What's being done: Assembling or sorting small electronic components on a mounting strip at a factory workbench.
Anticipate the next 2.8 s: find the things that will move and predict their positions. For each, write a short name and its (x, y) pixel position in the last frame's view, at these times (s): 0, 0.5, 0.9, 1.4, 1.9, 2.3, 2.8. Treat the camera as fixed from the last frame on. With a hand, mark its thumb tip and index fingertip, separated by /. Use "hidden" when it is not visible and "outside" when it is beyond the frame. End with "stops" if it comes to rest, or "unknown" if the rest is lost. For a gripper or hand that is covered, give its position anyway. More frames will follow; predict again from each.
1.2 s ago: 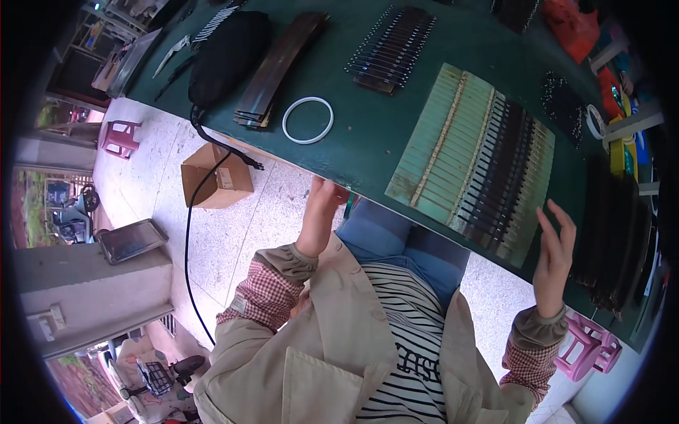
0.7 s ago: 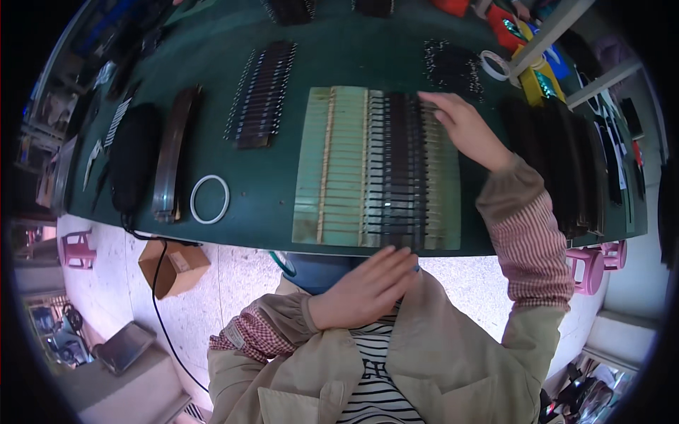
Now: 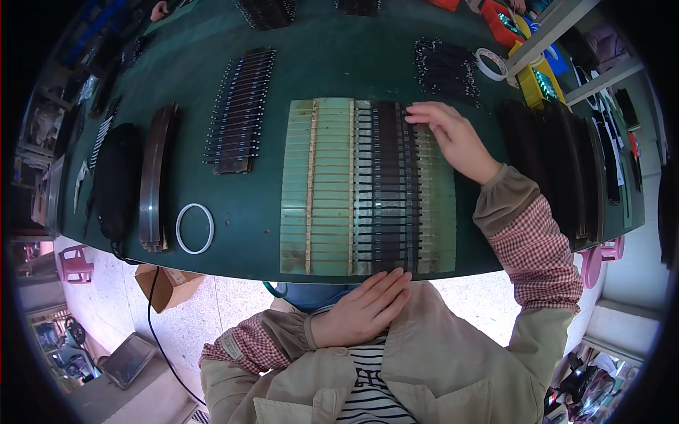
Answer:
dark mounting strip loaded with small components: (393, 185) (393, 185) (393, 185) (394, 183) (416, 171) (425, 156) (287, 109)
left hand: (389, 310)/(405, 290) (389, 309)/(404, 293) (389, 310)/(406, 291) (387, 307)/(405, 285) (388, 308)/(406, 288) (363, 274)/(376, 270) (251, 183)/(263, 193)
right hand: (436, 125)/(414, 107) (433, 131)/(406, 111) (439, 111)/(414, 89) (397, 102)/(381, 86) (425, 62)/(413, 63) (465, 31)/(449, 33) (313, 25)/(307, 29)

